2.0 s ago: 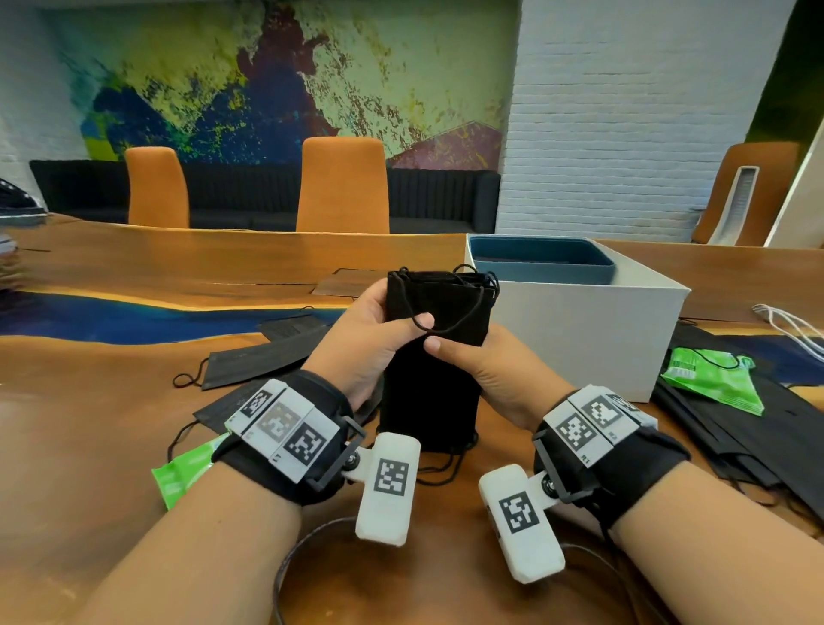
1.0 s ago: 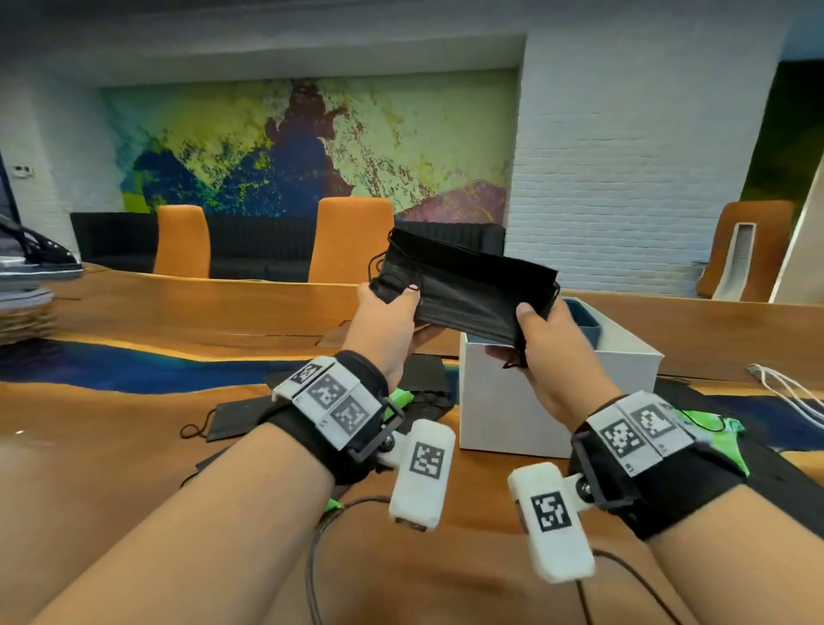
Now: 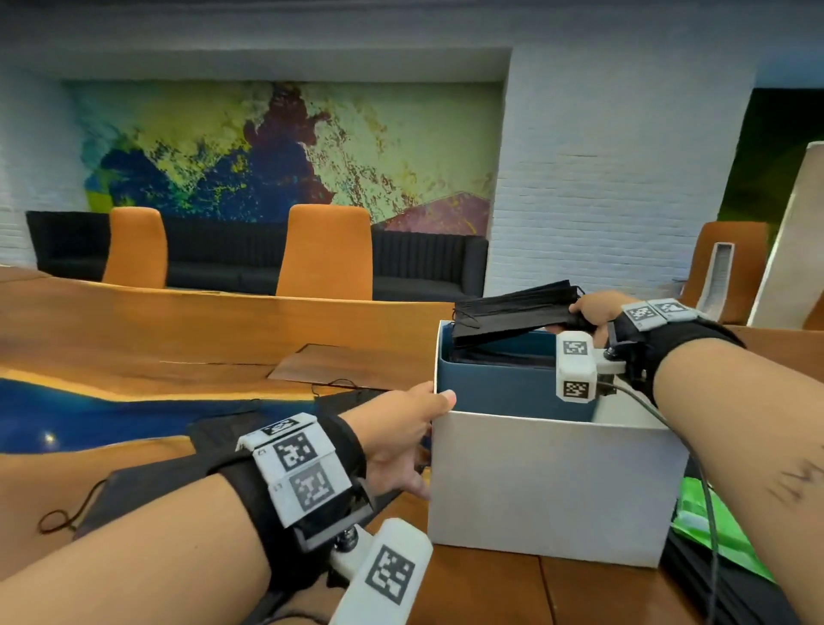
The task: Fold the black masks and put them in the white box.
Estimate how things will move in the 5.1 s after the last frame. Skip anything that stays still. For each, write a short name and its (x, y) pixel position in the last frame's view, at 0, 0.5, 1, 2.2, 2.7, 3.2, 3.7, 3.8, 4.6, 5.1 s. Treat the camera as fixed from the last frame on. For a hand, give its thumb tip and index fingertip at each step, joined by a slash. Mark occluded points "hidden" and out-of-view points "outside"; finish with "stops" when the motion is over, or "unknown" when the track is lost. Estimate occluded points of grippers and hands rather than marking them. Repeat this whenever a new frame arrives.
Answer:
stack of black masks: (512, 313) (508, 348) (501, 358) stops
black face mask: hidden hidden hidden (205, 456) (231, 450) (234, 455) (228, 427) (230, 395) (315, 427) (311, 438)
black face mask: hidden hidden hidden (261, 505) (261, 505) (270, 497) (327, 471) (347, 456) (370, 422) (353, 433)
left hand: (451, 398)/(456, 405) (449, 399)/(458, 403) (452, 398)/(454, 402) (186, 407)/(187, 409) (224, 473)/(205, 465) (220, 519)/(201, 508) (217, 420)/(211, 421) (222, 388)/(227, 388) (303, 402)/(326, 388) (299, 403)/(328, 392)
right hand: (567, 312)/(558, 311) (537, 333)/(552, 343) (553, 270)/(551, 277) (305, 485)/(324, 500) (295, 499)/(303, 516) (298, 503)/(306, 519) (342, 451)/(338, 450) (357, 427)/(353, 423) (413, 410)/(405, 412) (396, 422)/(369, 424)

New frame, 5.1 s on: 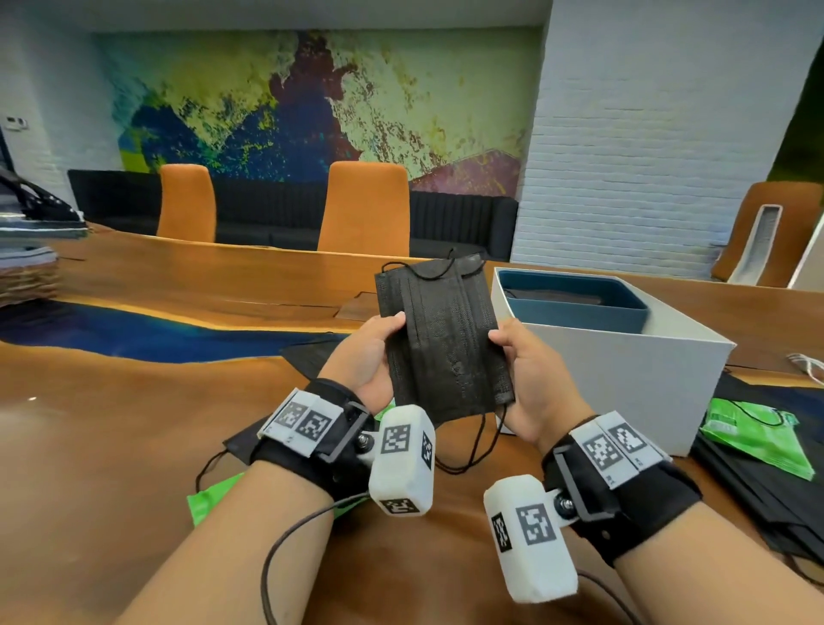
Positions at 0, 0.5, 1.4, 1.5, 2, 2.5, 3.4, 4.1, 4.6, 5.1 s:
black face mask: (418, 341) (425, 337) (430, 342) (434, 343) (422, 336) (413, 326) (271, 257) (269, 279) (281, 280) (312, 283)
black face mask: (451, 339) (439, 335) (441, 343) (444, 343) (427, 336) (415, 327) hidden hidden hidden hidden
black face mask: hidden hidden hidden hidden hidden hidden (363, 436) (363, 436) (380, 432) (451, 367)
left hand: (406, 316)/(423, 311) (404, 309)/(419, 301) (412, 313)/(422, 307) (415, 316)/(420, 307) (401, 316)/(409, 297) (390, 311)/(396, 291) (261, 249)/(296, 251) (263, 279)/(296, 280) (277, 279)/(306, 280) (311, 283)/(341, 284)
right hand: (488, 329)/(466, 331) (472, 326)/(452, 337) (451, 340)/(451, 339) (453, 341)/(447, 339) (458, 351)/(462, 336) (449, 366)/(464, 375) (413, 396)/(403, 388) (389, 434)/(422, 410) (414, 407)/(431, 403) (470, 303)/(473, 285)

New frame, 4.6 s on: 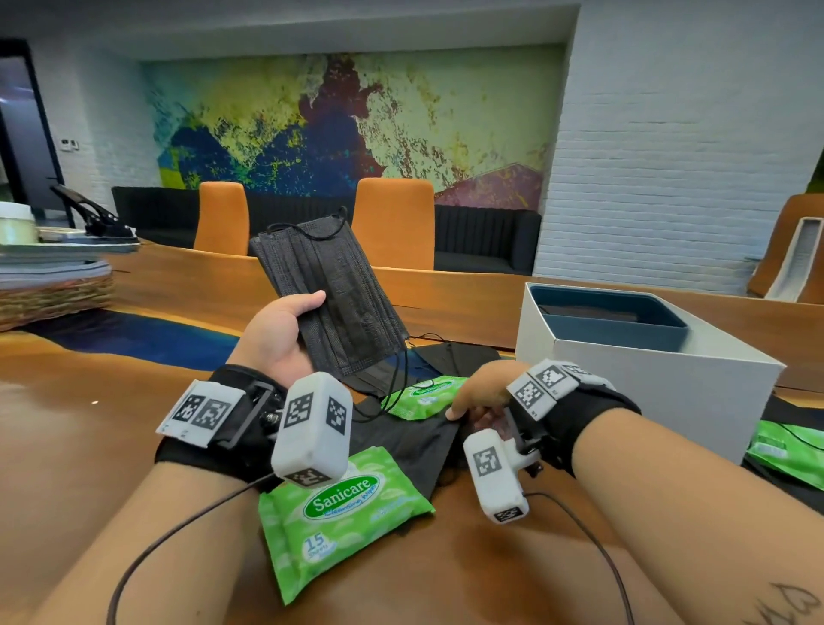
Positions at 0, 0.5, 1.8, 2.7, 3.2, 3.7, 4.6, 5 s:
black face mask: (331, 296) (358, 299) (417, 356) (432, 350) (483, 388) (493, 399) (496, 403) (490, 399)
black face mask: (418, 445) (494, 383) (514, 383) (500, 401) (497, 389) hidden hidden hidden
left hand: (327, 295)/(354, 296) (358, 299)/(386, 300) (394, 332)/(429, 344) (439, 343)/(459, 348) (490, 351)/(501, 352) (495, 390)/(501, 358) (510, 380)/(501, 360) (495, 374)/(500, 356)
right hand: (452, 421)/(469, 418) (512, 320)/(516, 302) (547, 329)/(554, 322) (527, 340)/(513, 327) (532, 341)/(534, 321) (510, 345)/(503, 337) (548, 342)/(489, 367) (542, 348)/(490, 361)

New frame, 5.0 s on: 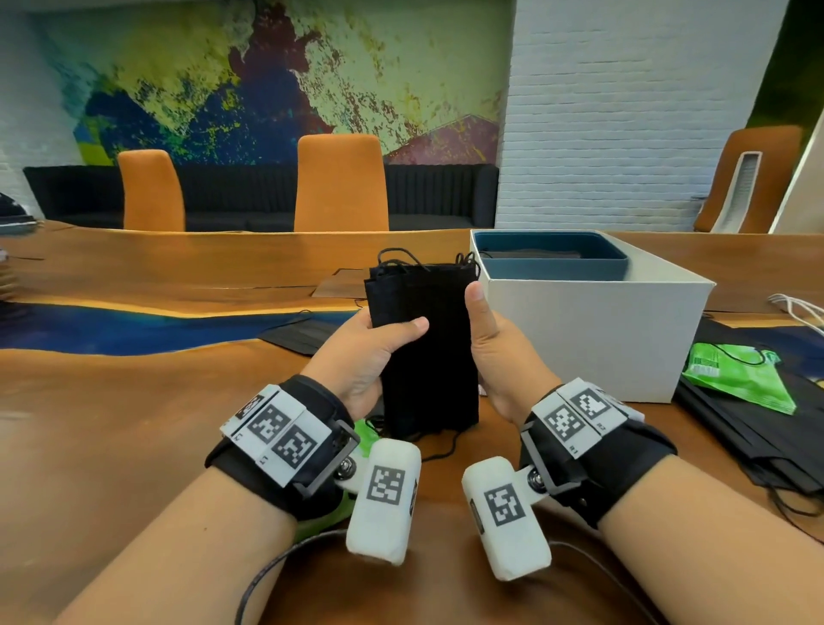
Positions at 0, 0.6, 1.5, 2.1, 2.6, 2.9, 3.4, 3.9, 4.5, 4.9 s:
black face mask: (425, 349) (395, 313) (597, 139) (553, 182) (535, 242) (532, 245) stops
left hand: (425, 322)/(431, 303) (364, 264)/(399, 276) (479, 191)/(485, 196) (490, 283)/(487, 297) (493, 280)/(492, 289) (495, 280)/(490, 287) (498, 276)/(494, 290) (312, 231)/(341, 245) (300, 324)/(292, 340) (311, 345)/(293, 360)
right hand: (466, 286)/(419, 309) (419, 327)/(417, 326) (658, 167)/(650, 176) (607, 189)/(598, 199) (572, 233)/(574, 235) (577, 236)/(584, 236) (600, 106)/(594, 117) (455, 301)/(460, 324) (411, 387)/(441, 396) (416, 390)/(441, 391)

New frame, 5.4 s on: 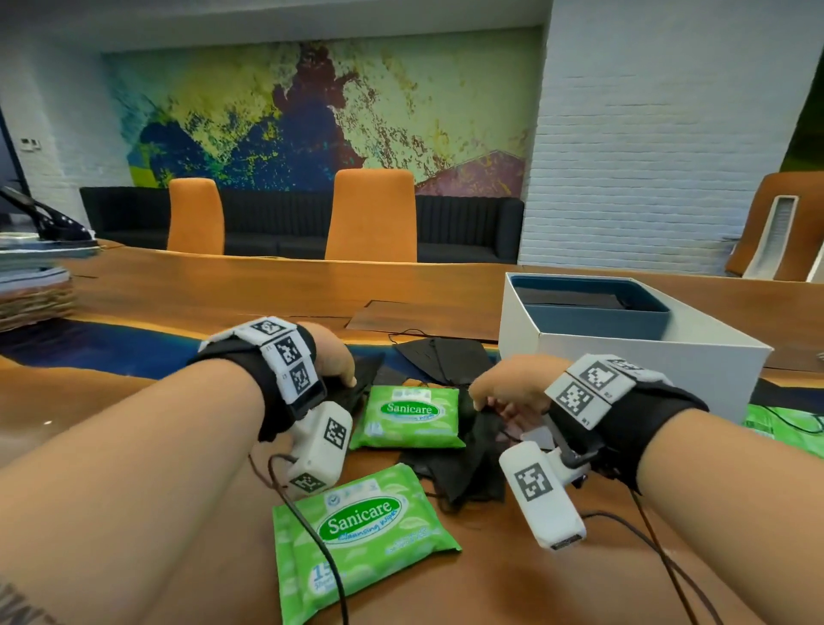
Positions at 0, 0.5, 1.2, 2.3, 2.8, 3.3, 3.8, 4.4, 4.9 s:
black face mask: (358, 380) (391, 339) (442, 333) (366, 318) (385, 332) (379, 345) (399, 360) (465, 373) (485, 422)
black face mask: (466, 445) (511, 417) (498, 317) (375, 307) (394, 320) (389, 334) (405, 348) hidden hidden
black face mask: hidden hidden (493, 463) (493, 463) (479, 458) (494, 377) (501, 279) (478, 368) hidden
left hand: (356, 380)/(334, 376) (380, 324)/(388, 325) (430, 286)/(480, 304) (371, 314)/(388, 304) (387, 327)/(402, 317) (378, 334)/(396, 332) (395, 337)/(415, 348) (468, 376)/(473, 359) (510, 372)/(524, 357)
right hand: (479, 405)/(487, 408) (549, 370)/(541, 371) (554, 318)/(538, 307) (504, 425)/(528, 450) (485, 467)/(513, 472) (518, 375)/(523, 370) (540, 305)/(539, 261) (475, 390)/(486, 361) (493, 375)/(479, 350)

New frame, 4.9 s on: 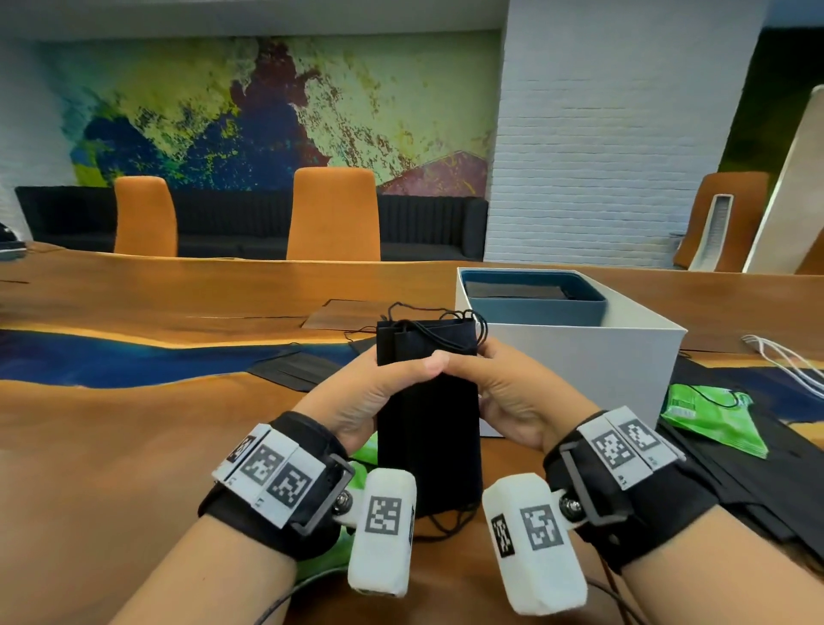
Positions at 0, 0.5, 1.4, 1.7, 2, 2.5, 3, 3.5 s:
black face mask: (429, 412) (436, 415) (436, 415) (440, 418) (441, 421) (392, 329) (424, 255) (541, 241)
left hand: (442, 360)/(458, 345) (445, 368)/(451, 348) (449, 369)/(447, 331) (461, 387)/(462, 340) (457, 384)/(457, 348) (358, 285)/(381, 282) (377, 228)/(399, 230) (489, 249)/(480, 246)
right hand: (429, 364)/(419, 341) (445, 332)/(441, 356) (461, 298)/(454, 302) (456, 308)/(429, 293) (448, 314)/(422, 317) (472, 304)/(473, 283) (475, 304)/(467, 300) (614, 241)/(615, 246)

